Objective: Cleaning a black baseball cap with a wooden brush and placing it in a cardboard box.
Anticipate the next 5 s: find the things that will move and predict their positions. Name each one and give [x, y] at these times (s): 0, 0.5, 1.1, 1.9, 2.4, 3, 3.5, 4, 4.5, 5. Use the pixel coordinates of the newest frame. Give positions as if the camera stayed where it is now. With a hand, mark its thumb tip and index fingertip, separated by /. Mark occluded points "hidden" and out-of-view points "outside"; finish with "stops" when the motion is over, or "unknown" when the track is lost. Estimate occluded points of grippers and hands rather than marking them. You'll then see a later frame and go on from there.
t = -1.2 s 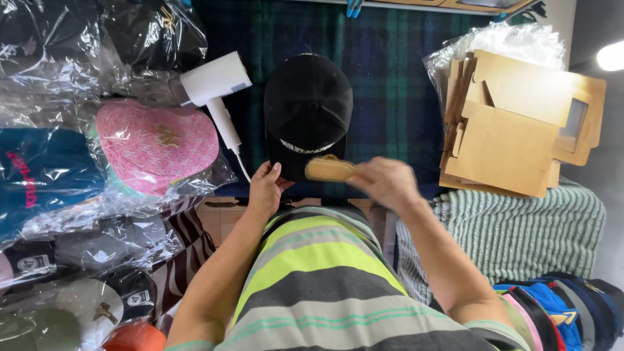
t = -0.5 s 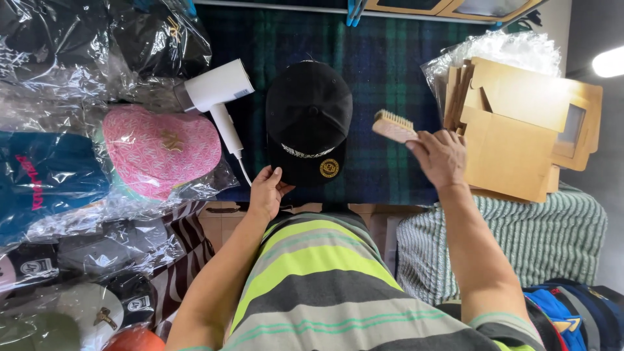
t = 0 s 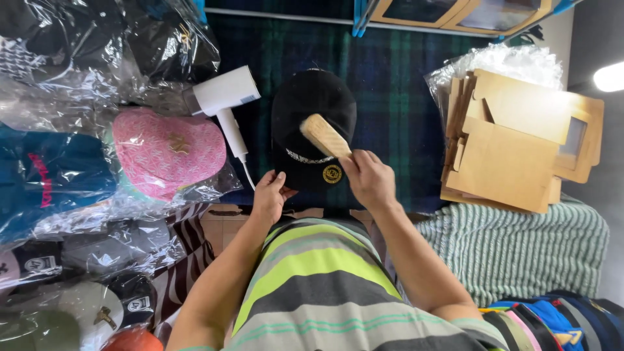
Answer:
wooden brush: [330, 139] [386, 135] [320, 158] [272, 149] [308, 177] [251, 151] [251, 139] [284, 152] [257, 166] [273, 179]
left hand: [282, 175]/[283, 173] [278, 174]/[279, 176] [306, 171]/[307, 180] [272, 162]/[282, 174] [300, 171]/[294, 175] [247, 157]/[241, 158] [252, 158]/[258, 163] [274, 170]/[275, 170] [263, 179]/[270, 186] [256, 186]/[247, 196]
right hand: [351, 158]/[356, 160] [383, 150]/[373, 163] [354, 124]/[351, 116] [324, 87]/[327, 73] [326, 87]/[328, 73] [324, 89]/[326, 74] [327, 85]/[326, 73] stops

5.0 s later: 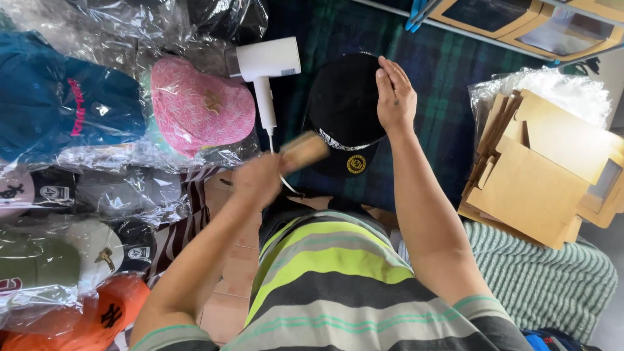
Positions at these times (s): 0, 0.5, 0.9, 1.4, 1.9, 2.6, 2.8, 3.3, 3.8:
wooden brush: [298, 155] [276, 143] [315, 172] [361, 177] [330, 185] [414, 172] [328, 179] [331, 200] [364, 170]
left hand: [281, 159]/[269, 167] [281, 155]/[281, 159] [274, 145]/[292, 147] [308, 144]/[309, 145] [304, 144]/[303, 144] [307, 141]/[304, 143] [303, 144]/[302, 147] [306, 141]/[306, 144] [307, 140]/[306, 141]
right hand: [380, 70]/[380, 58] [320, 162]/[325, 155] [335, 189]/[334, 182] [381, 193]/[389, 198] [352, 197]/[362, 194] [417, 186]/[424, 191] [350, 188]/[359, 191] [350, 200]/[360, 205] [385, 180]/[390, 182]

